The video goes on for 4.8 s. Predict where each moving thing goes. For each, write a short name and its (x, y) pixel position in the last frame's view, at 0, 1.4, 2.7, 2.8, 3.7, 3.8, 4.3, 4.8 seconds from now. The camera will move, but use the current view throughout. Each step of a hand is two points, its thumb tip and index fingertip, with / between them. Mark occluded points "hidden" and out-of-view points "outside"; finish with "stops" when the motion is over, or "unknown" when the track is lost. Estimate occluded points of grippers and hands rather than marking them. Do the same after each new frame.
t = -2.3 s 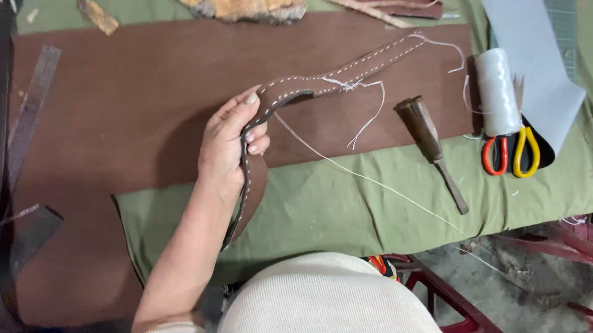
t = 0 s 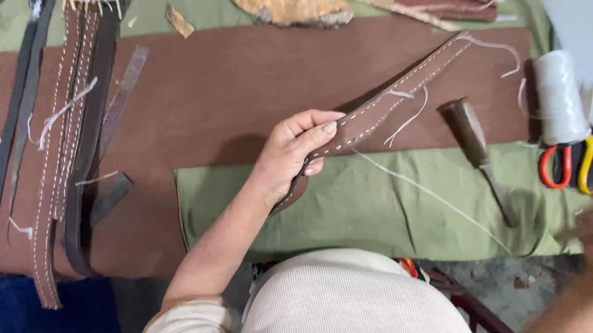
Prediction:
brown leather strap with white stitching: (361, 122) (370, 147) (352, 124) (352, 125) (352, 125) (353, 127) (355, 128) (356, 110)
small flat-tipped awl with light wooden handle: hidden (410, 139) (370, 192) (364, 197) (365, 196) (362, 196) (360, 193) hidden
left hand: (333, 126)/(341, 116) (330, 147)/(350, 149) (326, 130)/(332, 129) (328, 133)/(334, 131) (325, 134)/(330, 130) (326, 137)/(332, 132) (330, 143)/(335, 137) (340, 127)/(339, 119)

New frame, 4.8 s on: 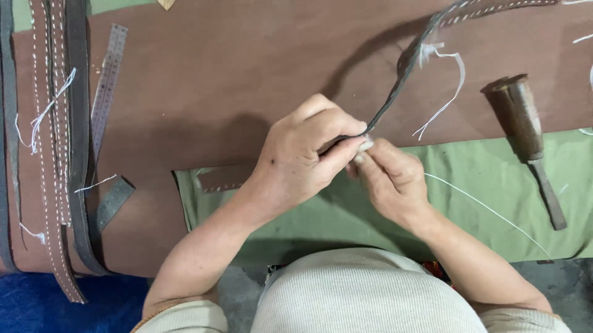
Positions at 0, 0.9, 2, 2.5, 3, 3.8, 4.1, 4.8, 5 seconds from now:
brown leather strap with white stitching: (382, 113) (425, 113) (379, 95) (382, 106) (392, 115) (397, 125) (398, 130) (427, 127) (426, 128)
small flat-tipped awl with light wooden handle: hidden hidden (372, 149) (382, 175) hidden hidden hidden hidden hidden
left hand: (361, 139)/(360, 131) (357, 134)/(376, 137) (345, 118)/(349, 113) (342, 118)/(348, 116) (350, 126)/(355, 123) (356, 138)/(360, 137) (357, 141)/(361, 138) (382, 146)/(383, 150) (380, 139)/(383, 153)
right hand: (359, 154)/(356, 168) (389, 119)/(423, 161) (367, 155)/(364, 131) (376, 179)/(366, 170) (367, 154)/(358, 143) (370, 152)/(364, 150) (370, 155)/(366, 150) (407, 129)/(398, 146) (410, 132)/(402, 144)

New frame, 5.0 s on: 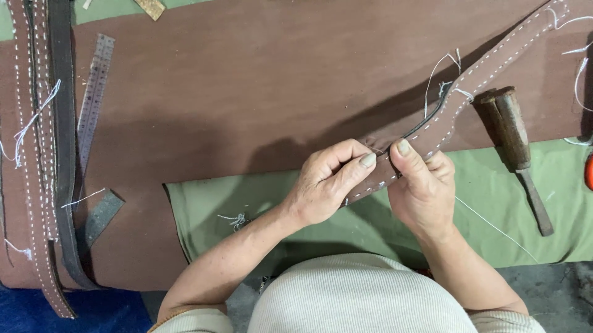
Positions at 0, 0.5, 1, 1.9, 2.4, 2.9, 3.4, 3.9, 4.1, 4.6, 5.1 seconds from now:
brown leather strap with white stitching: (417, 143) (419, 141) (420, 143) (415, 129) (415, 126) (371, 121) (384, 146) (370, 131) (340, 119) (371, 91) (401, 82)
small flat-tipped awl with light wooden handle: hidden hidden hidden hidden hidden hidden (414, 148) (433, 98) (493, 67) outside outside
left hand: (371, 156)/(375, 169) (372, 149)/(376, 170) (378, 155)/(382, 173) (374, 150)/(371, 165) (371, 143)/(369, 159) (341, 128)/(347, 130) (358, 167)/(357, 170) (308, 144)/(310, 145) (273, 132)/(278, 124) (340, 82)/(337, 93) (353, 68)/(345, 83)
right hand: (401, 146)/(393, 158) (411, 152)/(398, 159) (397, 138)/(389, 155) (391, 125)/(386, 150) (401, 127)/(388, 156) (364, 162)/(353, 174) (394, 153)/(382, 126) (430, 109)/(427, 95) (478, 92)/(493, 80) outside/(591, 81) outside

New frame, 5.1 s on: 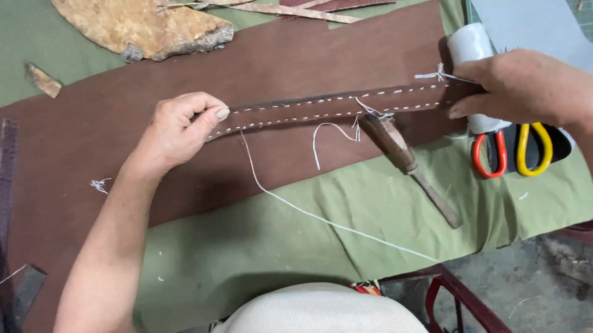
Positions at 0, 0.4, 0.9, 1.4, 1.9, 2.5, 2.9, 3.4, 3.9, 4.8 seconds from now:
brown leather strap with white stitching: (273, 114) (271, 127) (276, 126) (281, 124) (252, 131) (265, 141) (251, 147) (260, 145) stops
small flat-tipped awl with light wooden handle: (468, 80) (492, 48) (462, 25) (360, 75) (272, 118) (299, 126) (296, 130) (298, 129) (292, 133) (294, 119)
left hand: (221, 111)/(219, 124) (222, 133)/(224, 140) (240, 131)/(238, 137) (245, 128)/(239, 136) (239, 131)/(243, 132) (250, 162)/(231, 140) (204, 174)/(190, 165) (241, 153)/(232, 151) (237, 160)/(230, 156) (242, 151)/(239, 150)
right hand: (456, 111)/(475, 90) (456, 66)/(494, 68) (443, 50)/(468, 54) (452, 17)/(471, 2) (260, 128)/(248, 113) (285, 132)/(279, 126) (282, 136)/(276, 128) (283, 135)/(278, 127) (278, 139)/(274, 132) (272, 125)/(270, 116)

